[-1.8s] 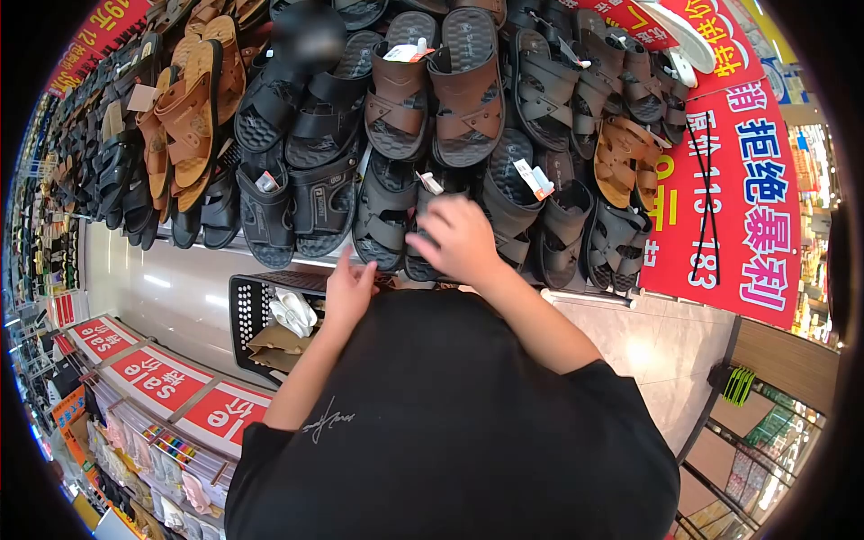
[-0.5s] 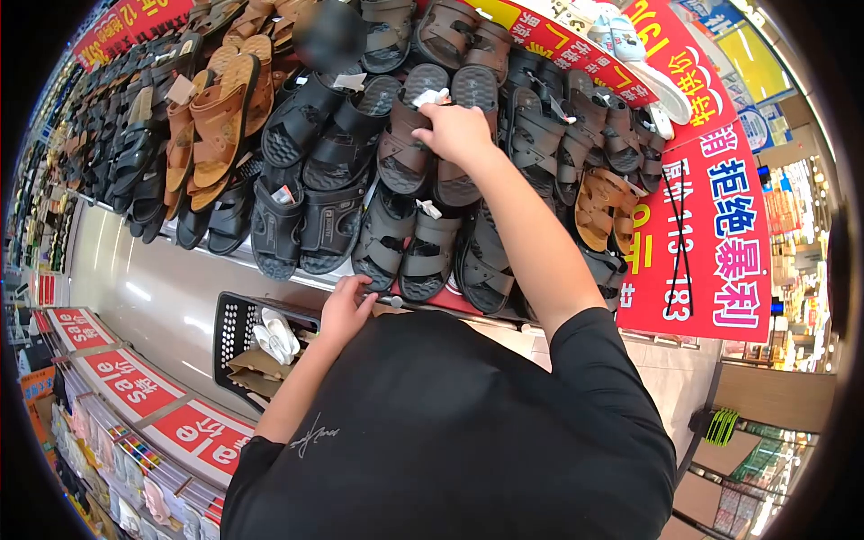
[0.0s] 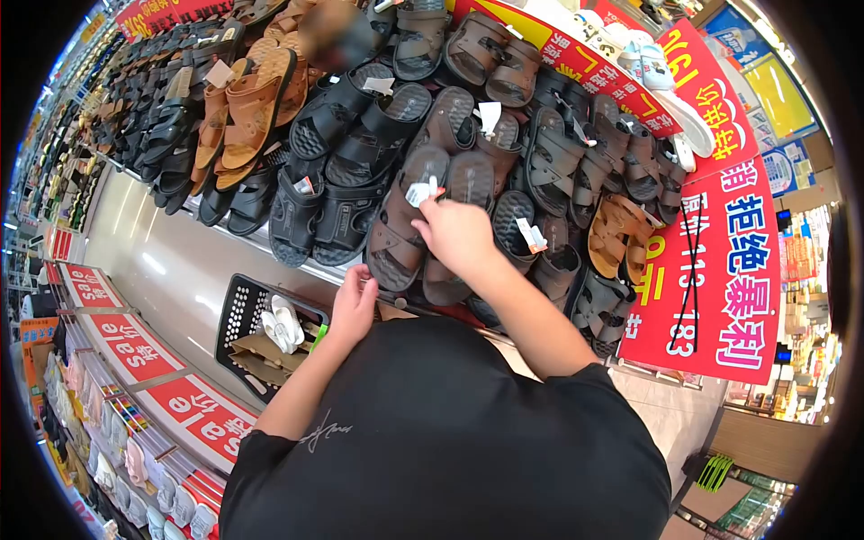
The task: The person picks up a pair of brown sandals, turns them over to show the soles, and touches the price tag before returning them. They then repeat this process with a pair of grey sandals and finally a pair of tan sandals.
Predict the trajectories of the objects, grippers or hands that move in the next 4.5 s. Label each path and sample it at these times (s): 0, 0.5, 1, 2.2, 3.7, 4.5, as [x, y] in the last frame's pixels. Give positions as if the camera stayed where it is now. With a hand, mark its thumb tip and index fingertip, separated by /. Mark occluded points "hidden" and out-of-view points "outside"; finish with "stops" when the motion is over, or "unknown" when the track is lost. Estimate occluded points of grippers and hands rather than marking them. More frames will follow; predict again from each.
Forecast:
black shopping basket cart with green handle: [267, 340] [267, 340] [265, 348] [222, 332] [160, 258] [144, 218]
pair of tan cross-strap sandals: [246, 112] [246, 112] [246, 112] [246, 112] [242, 118] [188, 125]
left hand: [376, 282]/[370, 267] [380, 291]/[363, 278] [314, 405]/[298, 402] [256, 390]/[255, 392] [162, 308]/[157, 309] [161, 121]/[184, 115]
right hand: [417, 225]/[430, 213] [415, 299]/[417, 284] [335, 389]/[321, 376] [261, 377]/[262, 367] [215, 107]/[228, 98] [143, 132]/[161, 121]

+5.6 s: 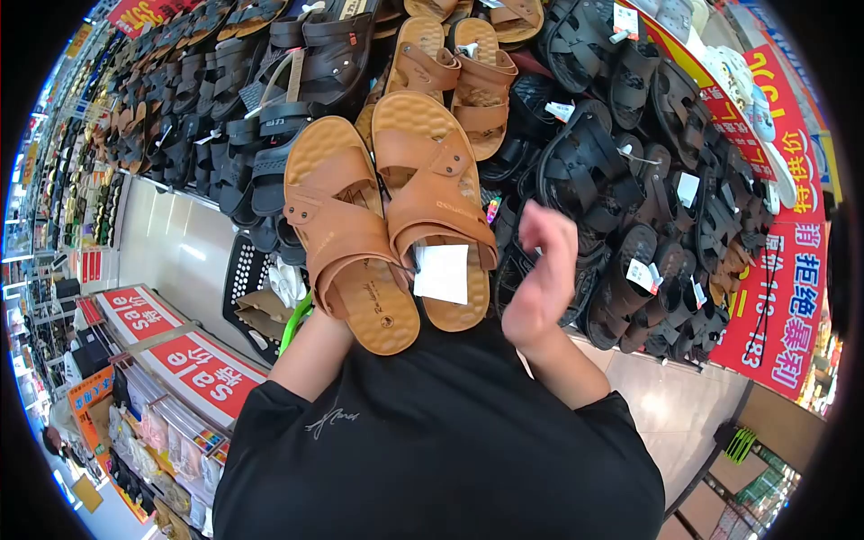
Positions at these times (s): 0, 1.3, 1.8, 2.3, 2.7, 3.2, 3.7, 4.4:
pair of tan cross-strap sandals: [387, 219] [370, 157] [375, 182] [405, 192] [440, 205] [463, 220] [419, 241] [404, 257]
left hand: [340, 225]/[385, 217] [322, 156]/[364, 146] [330, 171]/[374, 165] [364, 181]/[408, 182] [397, 191]/[441, 197] [424, 215]/[467, 219] [378, 244]/[419, 230] [354, 259]/[391, 235]
right hand: [500, 291]/[524, 210] [387, 215]/[399, 200] [384, 233]/[389, 204] [417, 256]/[424, 233] [458, 275]/[464, 251] [498, 292]/[497, 271] [469, 299]/[463, 283] [455, 320]/[448, 301]

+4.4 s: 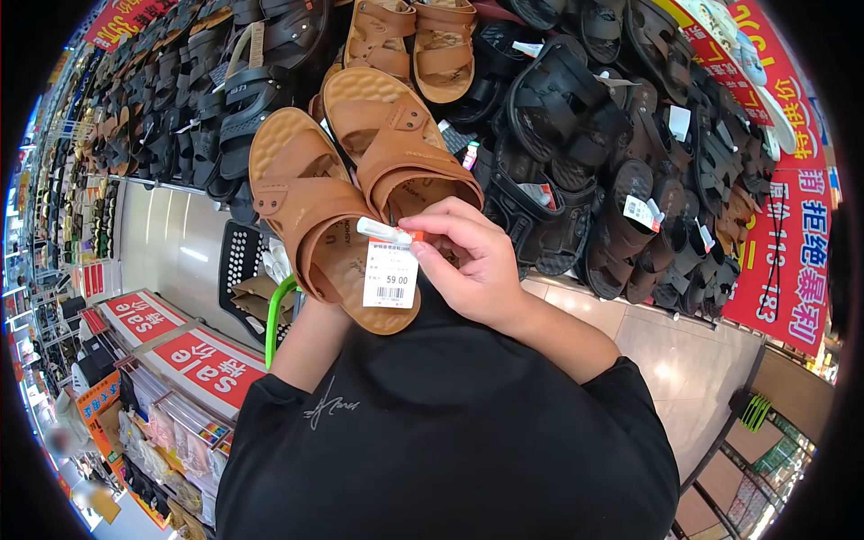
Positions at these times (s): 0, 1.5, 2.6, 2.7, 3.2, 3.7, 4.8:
pair of tan cross-strap sandals: [362, 193] [281, 108] [322, 90] [326, 100] [349, 114] [362, 137] [363, 139]
left hand: [312, 203]/[351, 176] [277, 123]/[320, 100] [250, 89]/[285, 74] [251, 100]/[289, 86] [249, 108]/[299, 95] [251, 120]/[331, 110] [276, 144]/[316, 130]
right hand: [416, 249]/[404, 226] [340, 215]/[309, 190] [471, 157]/[497, 115] [475, 163]/[491, 123] [513, 159]/[502, 129] [533, 153]/[484, 126] [503, 159]/[493, 132]

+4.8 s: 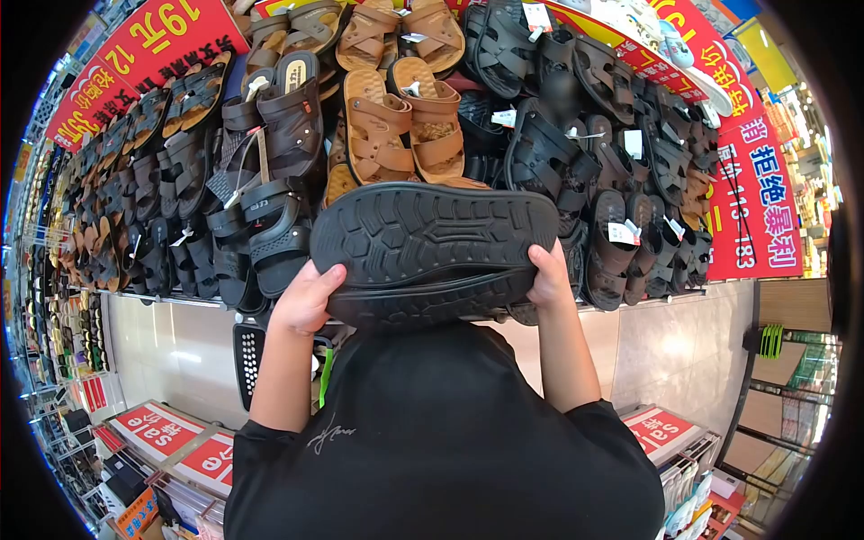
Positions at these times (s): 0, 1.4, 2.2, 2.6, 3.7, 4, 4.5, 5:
pair of tan cross-strap sandals: [432, 254] [387, 87] [378, 90] stops
pair of tan wide-strap sandals: hidden [398, 230] [398, 230] [382, 228] [418, 270] [411, 274] [413, 293] [392, 277]
left hand: [337, 264]/[358, 241] [392, 165]/[399, 123] [368, 225]/[364, 192] [363, 261]/[347, 222] [391, 269]/[367, 242] [370, 278]/[339, 253] [304, 348]/[329, 268] [345, 299]/[381, 260]
right hand: [533, 242]/[512, 216] [439, 114]/[462, 72] [408, 234]/[403, 205] [390, 236]/[392, 220] [407, 272]/[398, 242] [398, 275]/[388, 254] [428, 267]/[422, 265] [464, 265]/[443, 255]

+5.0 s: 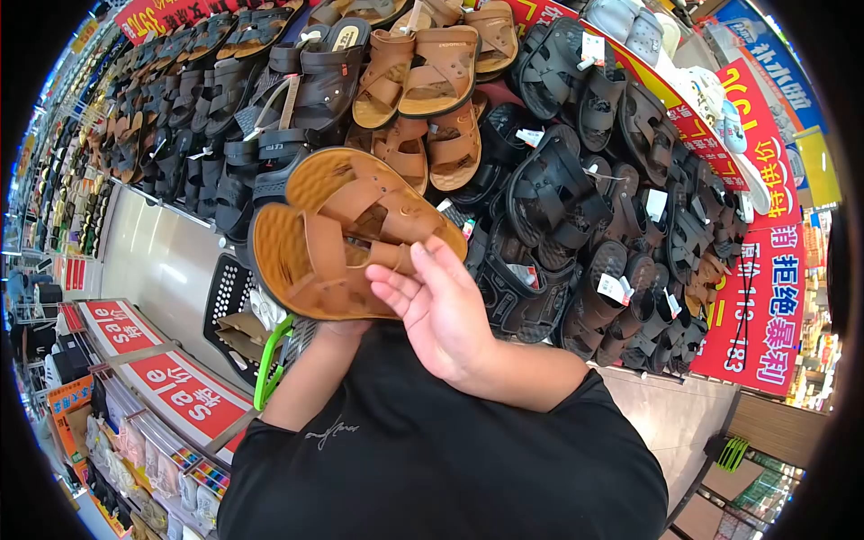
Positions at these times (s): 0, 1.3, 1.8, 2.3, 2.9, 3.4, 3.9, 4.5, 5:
pair of tan wide-strap sandals: [354, 240] [351, 189] [366, 197] [350, 192] [366, 214] [365, 216] [371, 220] [351, 235] [347, 236]
left hand: [313, 252]/[359, 229] [309, 170]/[356, 177] [338, 185]/[371, 190] [329, 186]/[362, 192] [343, 212]/[374, 219] [335, 205]/[367, 207] [334, 211]/[369, 209] [310, 235]/[346, 227] [306, 238]/[342, 228]
right hand: [416, 246]/[403, 233] [401, 254]/[448, 200] [389, 247]/[429, 195] [349, 266]/[363, 267] [359, 295]/[359, 271] [366, 301]/[363, 273] [384, 308]/[374, 282] [393, 318]/[374, 305] [392, 320]/[373, 307]

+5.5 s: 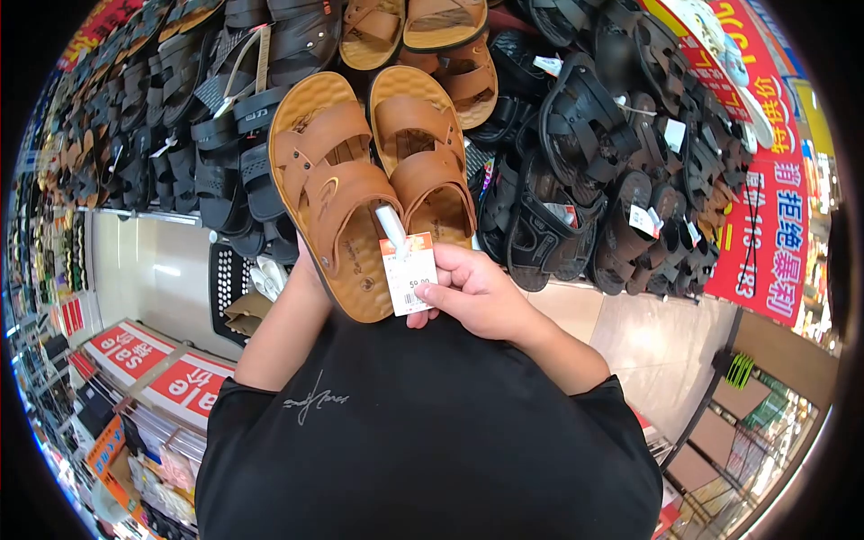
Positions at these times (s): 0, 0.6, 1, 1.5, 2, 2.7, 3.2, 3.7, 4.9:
pair of tan wide-strap sandals: [371, 186] [433, 193] [474, 204] [487, 209] [429, 191] [323, 145] [350, 175] [470, 181] [434, 212]
left hand: [315, 182]/[362, 171] [373, 161]/[424, 169] [413, 158]/[463, 176] [424, 159]/[474, 180] [357, 156]/[420, 163] [245, 160]/[316, 124] [204, 123]/[301, 48] [319, 170]/[355, 134] [288, 196]/[346, 165]
right hand: [417, 288]/[397, 275] [446, 306]/[430, 278] [476, 314]/[463, 292] [489, 316]/[477, 291] [454, 303]/[437, 285] [388, 256]/[354, 244] [436, 302]/[461, 271] [603, 245]/[573, 188] [565, 236]/[525, 202]

